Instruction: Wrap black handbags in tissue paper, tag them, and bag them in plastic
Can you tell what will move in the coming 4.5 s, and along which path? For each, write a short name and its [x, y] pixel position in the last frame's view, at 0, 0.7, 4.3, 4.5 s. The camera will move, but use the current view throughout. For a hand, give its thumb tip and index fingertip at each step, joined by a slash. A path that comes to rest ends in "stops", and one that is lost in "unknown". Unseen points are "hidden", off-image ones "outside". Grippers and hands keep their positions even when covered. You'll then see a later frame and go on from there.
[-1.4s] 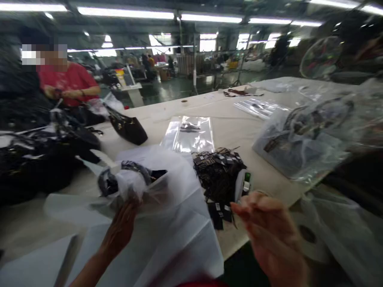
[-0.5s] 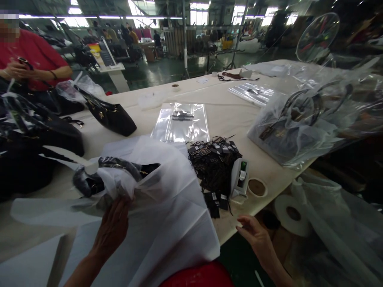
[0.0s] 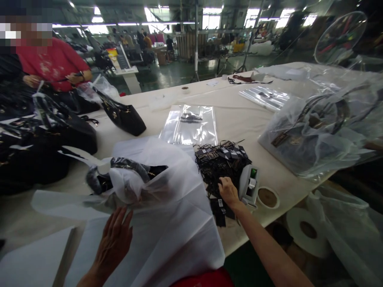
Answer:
left hand: [131, 226]/[133, 215] [116, 258]/[119, 240] unknown
right hand: [220, 183]/[217, 180] [215, 149]/[213, 149] [236, 166]/[236, 167] [234, 160]/[234, 160]

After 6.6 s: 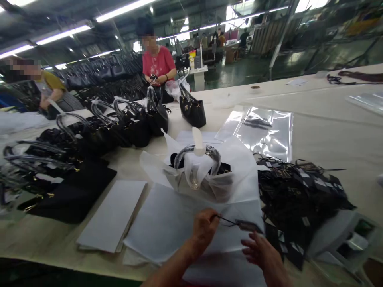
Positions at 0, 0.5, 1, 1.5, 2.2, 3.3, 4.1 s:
black handbag in white tissue wrap: [200, 172] [200, 172] [200, 172] [186, 168] [194, 170] [201, 174] [201, 174]
black hang tag with string: [248, 226] [190, 213] [181, 194] [172, 182] [172, 181] [170, 188] [175, 180]
left hand: [217, 219]/[221, 222] [186, 206]/[187, 208] [181, 191]/[186, 190] [166, 167]/[173, 161] [176, 169]/[178, 171] [166, 191]/[162, 192] [167, 202]/[169, 198]
right hand: [253, 233]/[249, 234] [195, 213]/[193, 214] [184, 173]/[187, 176] [174, 167]/[178, 172] [175, 169]/[182, 174] [174, 190]/[177, 187] [176, 186]/[180, 182]

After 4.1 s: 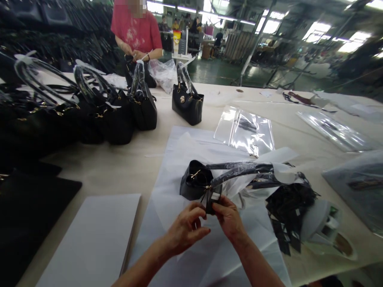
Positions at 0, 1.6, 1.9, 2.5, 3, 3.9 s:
black handbag in white tissue wrap: [212, 180] [212, 180] [212, 180] [228, 176] [198, 190] [209, 187]
black hang tag with string: [214, 200] [206, 230] hidden hidden hidden hidden
white tissue strip: [285, 174] [285, 174] [285, 174] [306, 255] outside outside
left hand: [209, 233]/[208, 226] [207, 252]/[207, 250] [245, 185]/[230, 148] [272, 217]/[259, 212] [210, 264]/[212, 275] [197, 211]/[201, 214]
right hand: [212, 207]/[212, 199] [221, 210]/[216, 207] [185, 228]/[179, 216] unknown

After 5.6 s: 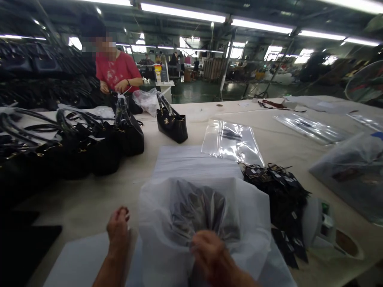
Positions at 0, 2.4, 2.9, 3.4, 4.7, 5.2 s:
black handbag in white tissue wrap: [203, 215] [194, 210] stops
white paper sheet: [84, 261] [84, 261] [84, 261] [84, 261] outside outside
right hand: [192, 245]/[189, 238] [357, 253]/[344, 244] [291, 239]/[288, 237] outside outside outside

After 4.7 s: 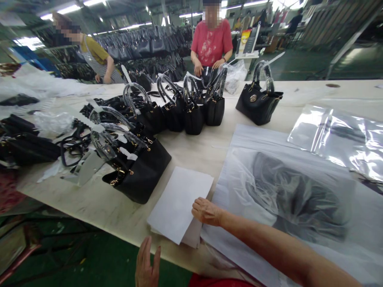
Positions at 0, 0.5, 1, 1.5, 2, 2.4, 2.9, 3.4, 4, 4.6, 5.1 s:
white paper sheet: [181, 203] [176, 202] [341, 200] [305, 192] [319, 180] [305, 171] [299, 168] [299, 169] [299, 169] [312, 169] [312, 169]
clear plastic bag: [341, 140] [341, 140] [341, 140] [341, 140] [341, 140] [341, 140] [363, 143] [364, 141] [359, 143] [335, 142] [320, 139]
right hand: [193, 212]/[195, 214] [187, 206]/[187, 205] [339, 246]/[312, 219] [279, 205]/[272, 200] [335, 185]/[327, 182] [328, 159]/[324, 152] [324, 154]/[321, 157] [329, 150]/[322, 149] [322, 148]/[323, 151] [304, 143]/[308, 148] [310, 157]/[310, 160]

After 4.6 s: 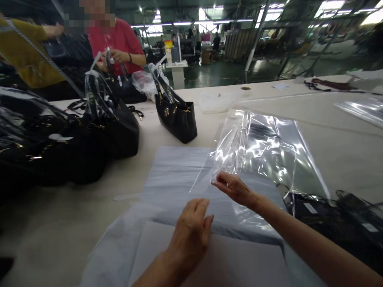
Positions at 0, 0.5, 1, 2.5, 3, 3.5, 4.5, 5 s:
clear plastic bag: [245, 171] [232, 167] [233, 170] [215, 174] [210, 184] [212, 186] stops
left hand: [207, 214]/[210, 199] [178, 183]/[185, 188] [207, 199]/[195, 190] [162, 199]/[158, 210] [151, 228]/[150, 223] [151, 224]/[150, 226] [153, 216]/[148, 222] [146, 220]/[146, 225]
right hand: [213, 182]/[221, 186] [229, 194]/[230, 199] [234, 183]/[235, 186] unknown

